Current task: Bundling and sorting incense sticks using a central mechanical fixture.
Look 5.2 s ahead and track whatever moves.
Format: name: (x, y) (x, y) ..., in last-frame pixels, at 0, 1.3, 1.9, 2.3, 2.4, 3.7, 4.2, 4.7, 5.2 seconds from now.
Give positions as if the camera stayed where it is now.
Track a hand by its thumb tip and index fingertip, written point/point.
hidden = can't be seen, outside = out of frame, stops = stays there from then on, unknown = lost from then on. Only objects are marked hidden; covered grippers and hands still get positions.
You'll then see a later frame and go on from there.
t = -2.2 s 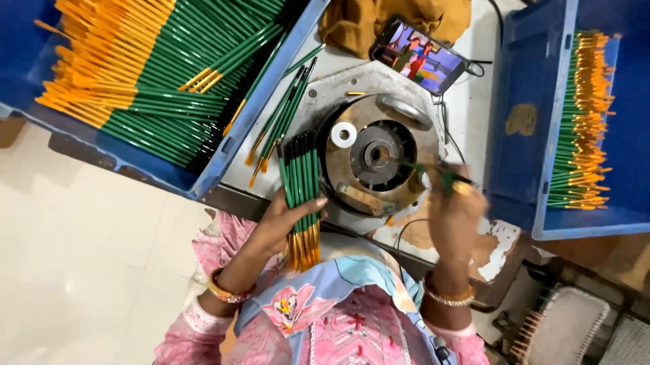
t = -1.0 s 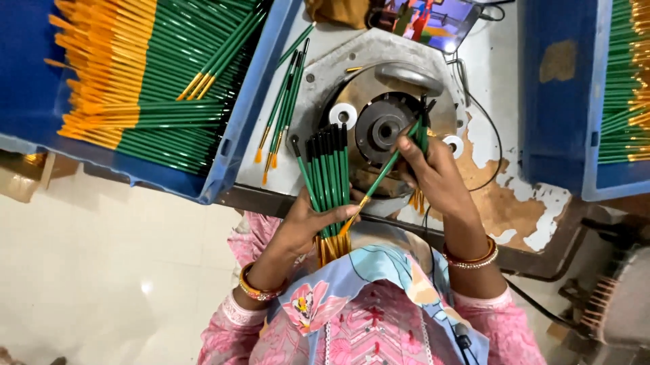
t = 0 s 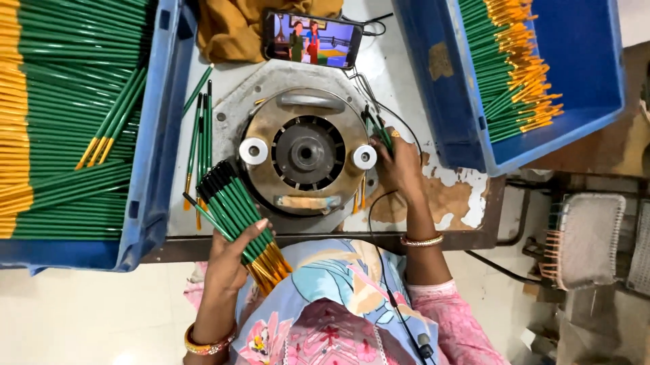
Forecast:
large bundle of green paintbrushes: (242, 225) (244, 226) (274, 226) (250, 228) (247, 230) (242, 230) (238, 230) (254, 231) (246, 230)
small bunch of green paintbrushes: (382, 137) (331, 159) (313, 217) (338, 159) (328, 164) (378, 164) (331, 160) (301, 217) (327, 166)
left hand: (261, 225)/(254, 210) (261, 224)/(258, 216) (282, 247)/(275, 223) (268, 228)/(263, 209) (265, 226)/(258, 205) (258, 222)/(259, 212) (253, 223)/(254, 215) (277, 244)/(267, 228) (261, 227)/(255, 211)
right hand: (379, 138)/(385, 134) (326, 162)/(327, 151) (313, 210)/(316, 196) (340, 167)/(341, 165) (331, 165)/(329, 155) (354, 161)/(358, 156) (325, 163)/(328, 154) (303, 211)/(304, 192) (334, 171)/(330, 157)

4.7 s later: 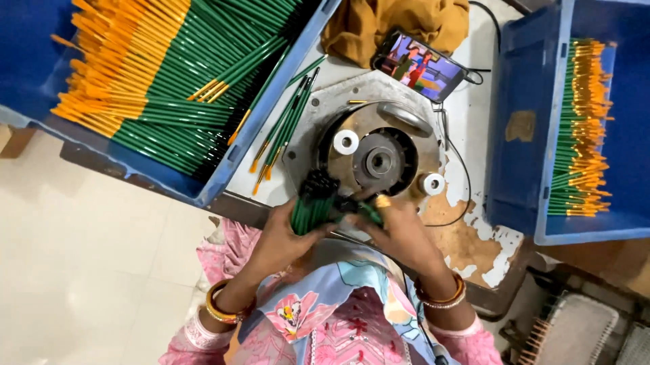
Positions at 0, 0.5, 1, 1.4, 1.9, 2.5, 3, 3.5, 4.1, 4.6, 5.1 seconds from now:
large bundle of green paintbrushes: (313, 208) (300, 206) (287, 205) (319, 214) (306, 202) (297, 210) (301, 204) (302, 204) (305, 205) (311, 207) (301, 209)
small bunch of green paintbrushes: (366, 211) (398, 176) (395, 174) (365, 217) (403, 169) (394, 173) (484, 190) (397, 178) (408, 204) (450, 192) (393, 179)
left hand: (331, 227)/(324, 210) (315, 207)/(312, 192) (301, 198)/(300, 192) (328, 231)/(327, 210) (321, 209)/(322, 195) (312, 209)/(313, 201) (321, 211)/(319, 196) (319, 206)/(318, 192) (326, 221)/(322, 207) (326, 215)/(326, 199) (317, 204)/(313, 187)
right hand: (370, 206)/(377, 190) (401, 182)/(406, 168) (393, 178)/(401, 165) (369, 216)/(375, 199) (403, 178)/(413, 166) (391, 176)/(398, 161) (441, 187)/(444, 181) (395, 183)/(401, 168) (379, 196)/(388, 182) (425, 183)/(433, 179) (390, 184)/(401, 168)

